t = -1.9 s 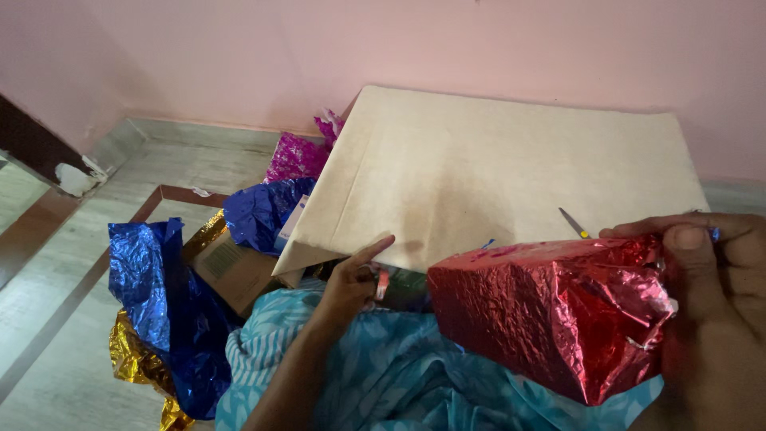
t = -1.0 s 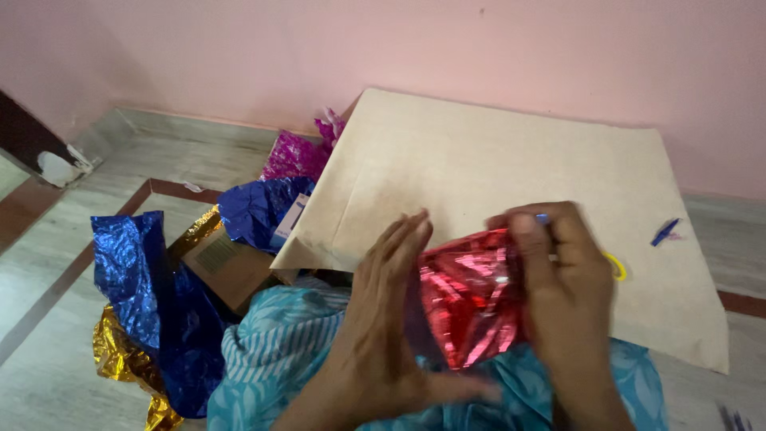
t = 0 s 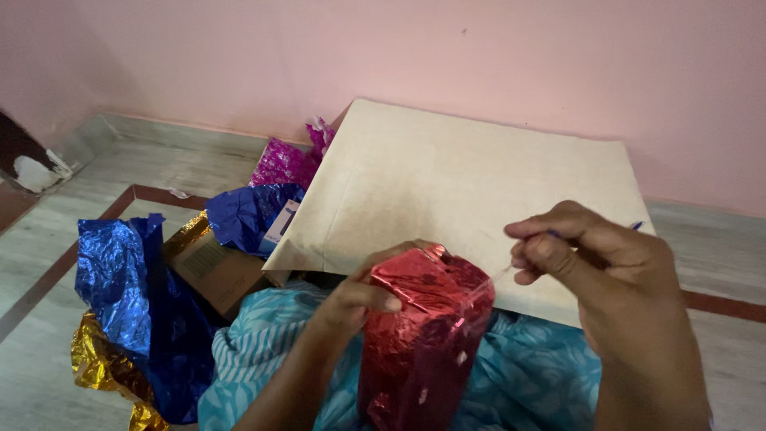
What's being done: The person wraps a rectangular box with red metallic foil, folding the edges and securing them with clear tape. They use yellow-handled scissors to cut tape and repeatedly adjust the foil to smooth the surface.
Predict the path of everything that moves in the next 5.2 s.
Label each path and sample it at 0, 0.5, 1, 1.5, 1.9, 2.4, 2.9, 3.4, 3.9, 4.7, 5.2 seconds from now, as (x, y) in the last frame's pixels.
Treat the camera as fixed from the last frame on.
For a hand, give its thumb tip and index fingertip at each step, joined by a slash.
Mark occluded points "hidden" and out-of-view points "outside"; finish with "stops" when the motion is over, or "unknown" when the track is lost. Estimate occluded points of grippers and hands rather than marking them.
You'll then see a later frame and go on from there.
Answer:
red foil-wrapped box: (421, 338) (436, 354) (452, 367) (473, 369) (481, 377) (474, 378) (437, 326) (420, 324) (399, 346) (409, 352) (409, 356)
left hand: (395, 308)/(445, 252) (426, 333)/(448, 253) (440, 346)/(462, 252) (443, 386)/(434, 268) (443, 401)/(451, 280) (418, 425)/(464, 306) (407, 382)/(409, 281) outside/(389, 271) (360, 311)/(365, 296) (310, 289)/(331, 282) (339, 337)/(347, 317)
right hand: (535, 235)/(518, 229) (459, 249)/(460, 241) (456, 267)/(458, 258) (457, 294)/(459, 285) (463, 297)/(462, 288) (463, 309)/(455, 292) (478, 230)/(462, 199) (442, 381)/(424, 270) (433, 409)/(390, 299) (445, 411)/(404, 318) (445, 410)/(408, 320)

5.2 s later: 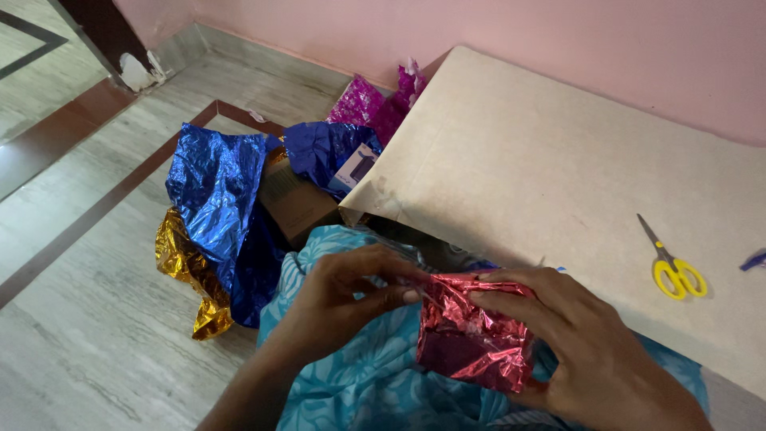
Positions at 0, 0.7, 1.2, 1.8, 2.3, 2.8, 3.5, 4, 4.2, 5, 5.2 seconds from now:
red foil-wrapped box: (475, 333) (479, 340) (486, 349) (481, 344) (509, 331) (524, 326) (470, 201) (284, 283) (280, 279) (388, 225) (426, 197)
left hand: (416, 298)/(425, 279) (422, 295)/(424, 302) (383, 265)/(401, 250) (408, 285)/(414, 304) (446, 274)/(446, 273) (456, 258)/(465, 242) (435, 262)/(401, 80) (277, 290)/(265, 204) (275, 286)/(255, 206) (382, 183)/(397, 193) (432, 158)/(440, 181)
right hand: (502, 395)/(482, 296) (514, 413)/(475, 301) (517, 428)/(488, 305) (516, 415)/(479, 309) (536, 404)/(511, 291) (533, 381)/(533, 270) (487, 223)/(520, 77) (470, 250)/(472, 242) (465, 233)/(471, 225) (471, 307)/(466, 298) (554, 241)/(544, 210)

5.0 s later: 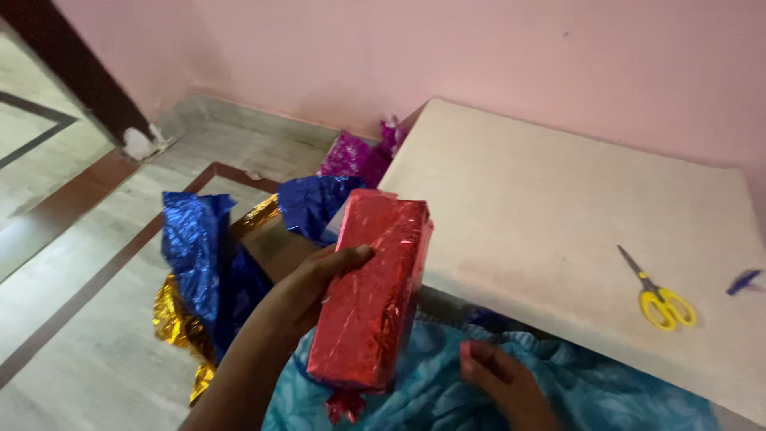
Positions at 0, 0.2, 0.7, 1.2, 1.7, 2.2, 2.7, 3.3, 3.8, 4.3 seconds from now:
red foil-wrapped box: (371, 291) (407, 261) (431, 237) (449, 225) stops
small roll of clear tape: hidden (519, 286) (556, 226) (561, 246) (554, 244) (549, 257) (545, 262) (573, 239) (570, 284) (570, 295)
left hand: (364, 248)/(382, 254) (410, 221)/(423, 239) (440, 180)/(421, 147) (544, 267)/(532, 227) (520, 254)/(516, 246) (538, 263)/(523, 194) (516, 273)/(528, 259) (496, 238)/(507, 236) (502, 230)/(511, 226) (507, 237)/(511, 217)
right hand: (474, 360)/(470, 349) (541, 295)/(531, 261) (566, 219)/(552, 204) (564, 241)/(546, 220) (562, 237)/(546, 221) (554, 251)/(529, 221) (544, 258)/(516, 229) (594, 250)/(571, 209) (570, 259)/(561, 250) (547, 265)/(531, 262)

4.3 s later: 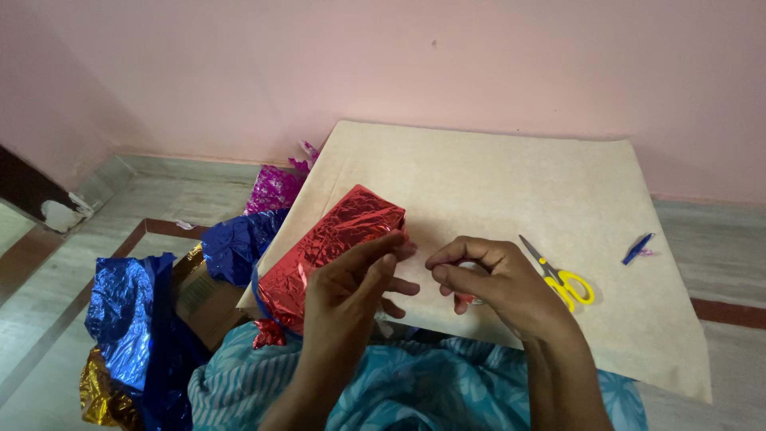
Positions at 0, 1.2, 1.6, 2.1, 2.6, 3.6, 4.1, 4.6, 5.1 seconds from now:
red foil-wrapped box: (328, 256) (328, 256) (327, 266) (452, 316) (533, 408) (534, 414) (530, 424) (514, 418) (502, 414)
small roll of clear tape: (467, 295) (473, 285) (485, 269) (620, 304) outside outside outside (627, 397) outside
left hand: (389, 257)/(400, 235) (405, 291)/(399, 296) (386, 234)/(335, 151) (420, 381)/(416, 209) outside/(524, 335) outside/(563, 370) outside/(526, 353) outside/(471, 323) outside/(449, 304)
right hand: (441, 272)/(431, 271) (436, 293)/(436, 293) (456, 241)/(453, 243) (602, 260)/(585, 265) (638, 374)/(628, 377) (596, 395)/(587, 399) outside/(593, 376) (650, 426)/(650, 352) outside/(602, 406)

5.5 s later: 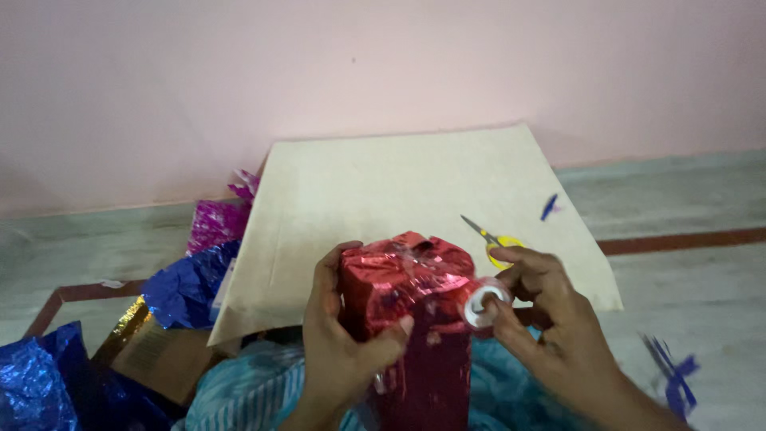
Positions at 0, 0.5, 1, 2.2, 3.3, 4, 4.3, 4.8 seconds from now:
red foil-wrapped box: (413, 326) (367, 296) (358, 265) (328, 208) (328, 208) (328, 208) (328, 208) (334, 213)
small roll of clear tape: (485, 306) (417, 267) (411, 259) (392, 252) (391, 267) (386, 272) (379, 279) (356, 260)
yellow-handled scissors: (493, 242) (493, 242) (493, 242) (493, 242) (480, 253) (431, 261) (440, 258) (455, 262)
left hand: (407, 317)/(362, 247) (348, 260)/(331, 234) (358, 215)/(367, 225) (391, 274)/(361, 245) (390, 246)/(394, 244) (388, 246)/(392, 251) (383, 249)/(385, 251) (363, 246)/(359, 240)
right hand: (488, 313)/(485, 256) (420, 258)/(409, 230) (418, 254)/(411, 243) (406, 251)/(402, 244) (497, 267)/(493, 267) (437, 274)/(441, 289) (454, 272)/(446, 270) (479, 263)/(476, 250)

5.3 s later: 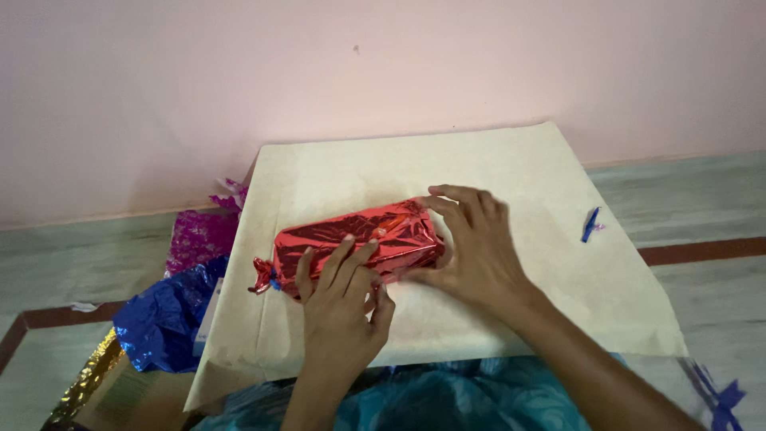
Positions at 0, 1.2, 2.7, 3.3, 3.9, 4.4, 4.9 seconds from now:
red foil-wrapped box: (357, 245) (380, 224) (402, 224) stops
small roll of clear tape: (372, 302) hidden (454, 397) (555, 354) (540, 334) (543, 345) (548, 363)
left hand: (378, 287)/(375, 279) (371, 309)/(370, 313) (461, 360)/(469, 372) (553, 347)/(552, 349) (520, 319)/(542, 328) (486, 365)/(519, 375) (379, 355)/(391, 327)
right hand: (410, 271)/(427, 198) (443, 211)/(431, 197) (480, 372)/(469, 349) (594, 332)/(593, 323) (570, 289)/(571, 278) (551, 353)/(544, 340) (535, 318)/(524, 303)

